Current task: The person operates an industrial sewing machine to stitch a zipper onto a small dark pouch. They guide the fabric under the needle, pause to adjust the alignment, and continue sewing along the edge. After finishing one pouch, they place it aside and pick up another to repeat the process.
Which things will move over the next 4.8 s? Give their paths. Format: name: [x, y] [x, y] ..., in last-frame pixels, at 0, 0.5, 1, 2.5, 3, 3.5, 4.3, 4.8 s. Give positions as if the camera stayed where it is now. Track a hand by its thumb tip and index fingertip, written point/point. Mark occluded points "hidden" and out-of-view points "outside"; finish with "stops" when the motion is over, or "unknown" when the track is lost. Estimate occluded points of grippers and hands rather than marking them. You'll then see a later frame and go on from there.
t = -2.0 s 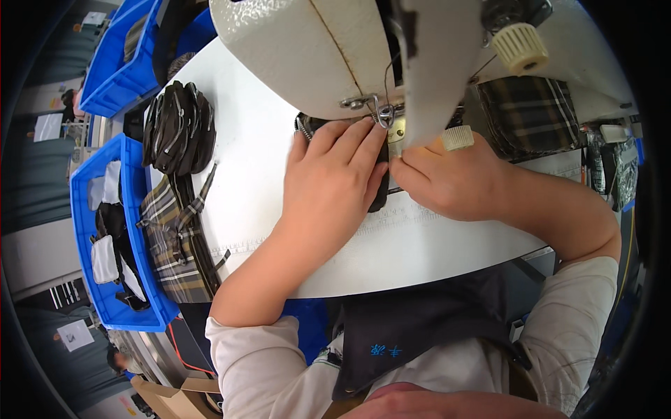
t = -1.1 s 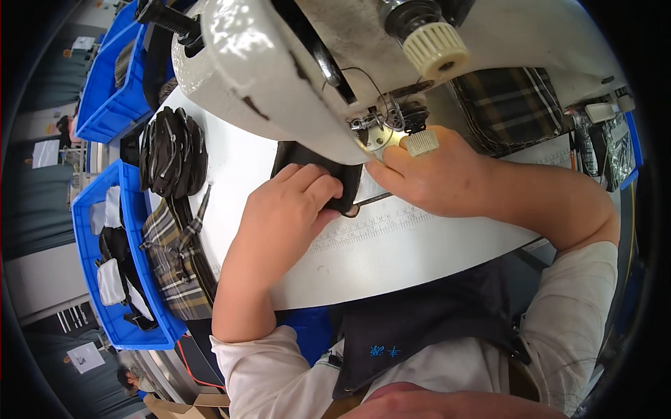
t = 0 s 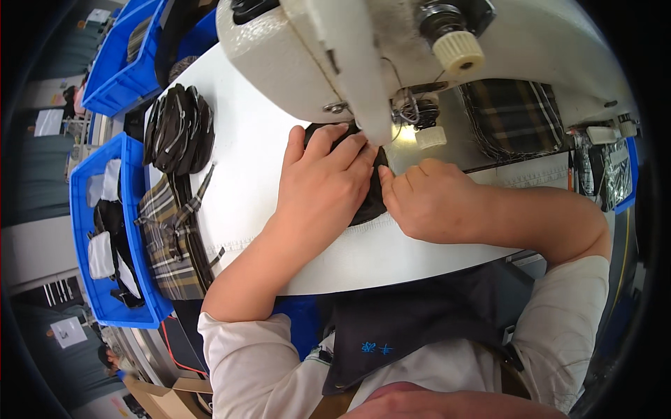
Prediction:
dark zippered pouch: [351, 178] [351, 169] [343, 160] [122, 157] [100, 255] stops
plaid fabric panel: [512, 116] [512, 116] [512, 116] [512, 116] [512, 116] [506, 96] [391, 210] [358, 195]
left hand: [362, 171]/[371, 145] [362, 153]/[365, 129] [359, 146]/[361, 122] [119, 192]/[129, 186] [152, 184]/[153, 159] unknown
right hand: [399, 189]/[391, 177] [403, 181]/[381, 158] [406, 179]/[380, 150] [393, 164]/[379, 150] [401, 168]/[389, 155] [478, 104]/[491, 86] [376, 229]/[363, 197] [334, 217]/[328, 173]

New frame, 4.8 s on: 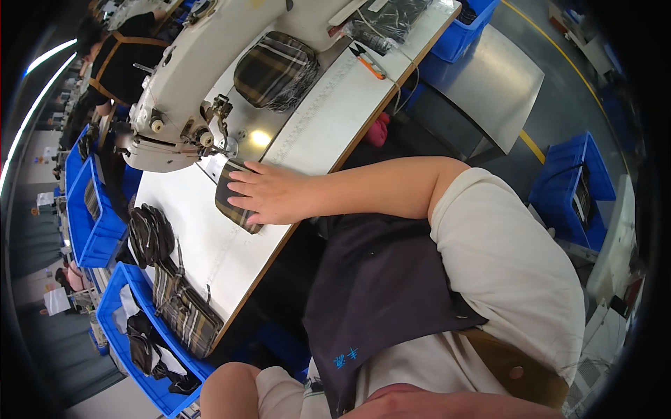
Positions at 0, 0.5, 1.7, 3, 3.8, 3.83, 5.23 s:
dark zippered pouch: hidden hidden [146, 239] [252, 240] [293, 265] [293, 265] [297, 252]
orange thread snips: [368, 62] [368, 62] [332, 56] stops
right hand: [251, 221]/[231, 199] [267, 203]/[249, 194] [351, 65]/[336, 55] [261, 256]/[252, 248] [289, 258]/[312, 256] [289, 258]/[313, 255] [316, 243]/[313, 236]

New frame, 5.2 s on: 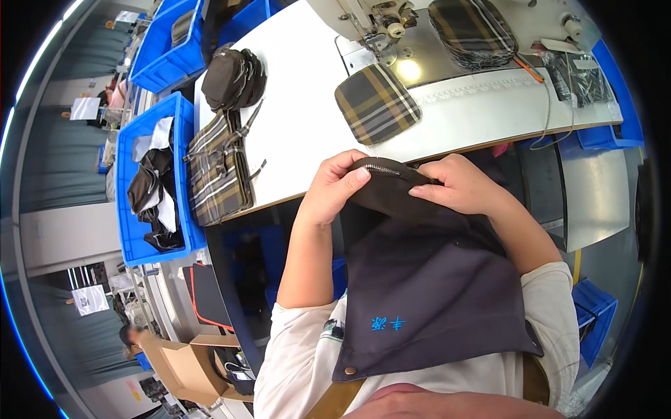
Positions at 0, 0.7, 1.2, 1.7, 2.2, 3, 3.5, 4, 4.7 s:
dark zippered pouch: [392, 190] [354, 165] [359, 119] [358, 122] [361, 119] [362, 118] [363, 118] [360, 119] [355, 96]
plaid fabric panel: [376, 104] [376, 103] [397, 122] hidden hidden hidden hidden hidden hidden
left hand: [367, 168]/[376, 167] [335, 123]/[337, 123] [362, 80]/[362, 80] [368, 90]/[365, 85] [371, 84]/[370, 81] [371, 82]/[367, 76] [372, 81]/[367, 75] [369, 82]/[362, 75] [357, 54]/[357, 41]
right hand: [415, 195]/[411, 186] [402, 110]/[395, 94] [402, 113]/[405, 109] [410, 123]/[394, 110] [408, 131]/[398, 116] [412, 140]/[401, 121] [412, 140]/[399, 121] [414, 135]/[398, 115] [406, 97]/[400, 90]

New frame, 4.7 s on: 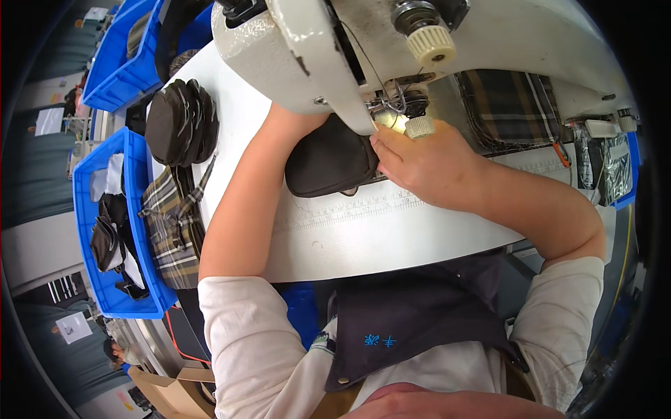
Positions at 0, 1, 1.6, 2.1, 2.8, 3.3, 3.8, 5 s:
dark zippered pouch: [330, 155] [327, 139] [326, 131] [326, 130] [322, 123] [315, 103] [315, 100] [315, 106]
left hand: [336, 88]/[338, 70] [363, 178]/[370, 141] [355, 164]/[360, 128] [359, 156]/[366, 130] [345, 143]/[345, 119] [350, 120]/[340, 114] [355, 122]/[339, 116] [352, 127]/[349, 107]
right hand: [397, 163]/[391, 154] [403, 190]/[390, 167] [390, 176]/[385, 156] [389, 179]/[382, 158] [381, 172]/[374, 143] [377, 126]/[385, 122] [375, 118]/[383, 118] [373, 119]/[371, 114]

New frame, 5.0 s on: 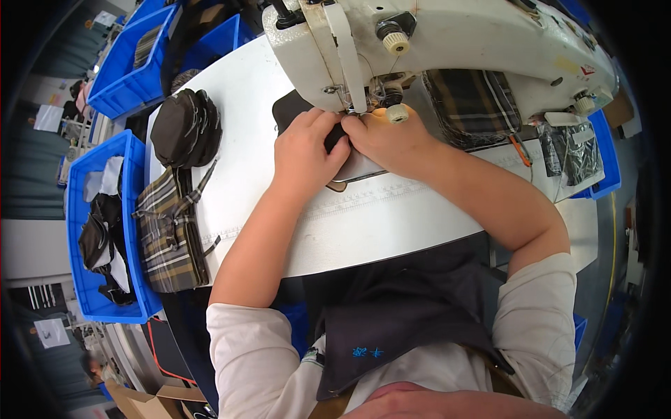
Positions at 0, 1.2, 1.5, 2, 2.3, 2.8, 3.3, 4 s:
dark zippered pouch: [309, 119] [318, 137] [315, 135] [312, 133] stops
left hand: [340, 137]/[338, 121] [334, 148]/[340, 136] [338, 146]/[345, 135] [342, 144]/[348, 132] [342, 140]/[347, 127] [342, 138]/[345, 130] [343, 139]/[342, 128] [344, 142]/[339, 125]
right hand: [358, 132]/[357, 126] [381, 176]/[369, 162] [381, 175]/[368, 159] [380, 171]/[372, 158] [386, 168]/[364, 147] [380, 164]/[364, 151] [382, 165]/[374, 156] [383, 160]/[361, 143]

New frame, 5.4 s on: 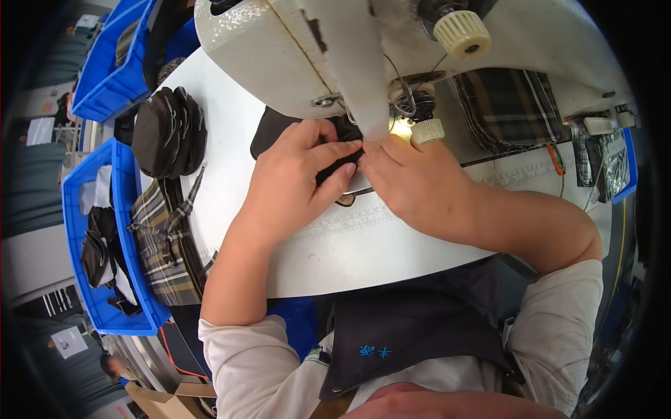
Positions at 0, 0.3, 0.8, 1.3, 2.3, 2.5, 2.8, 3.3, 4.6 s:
dark zippered pouch: [304, 139] [303, 139] [302, 148] [312, 156] [313, 159] [315, 160] [315, 160] [313, 157] [312, 147]
left hand: [342, 168]/[350, 148] [347, 147]/[360, 126] [350, 148]/[358, 126] [354, 200]/[362, 145] [340, 181]/[364, 152] [345, 176]/[368, 146] [347, 177]/[368, 146] [359, 170]/[369, 144] [357, 163]/[364, 137]
right hand: [391, 183]/[380, 166] [394, 183]/[388, 168] [397, 177]/[385, 163] [405, 174]/[382, 158] [392, 208]/[382, 184] [392, 208]/[382, 184] [393, 210]/[382, 184] [398, 211]/[384, 183] [400, 199]/[381, 166]

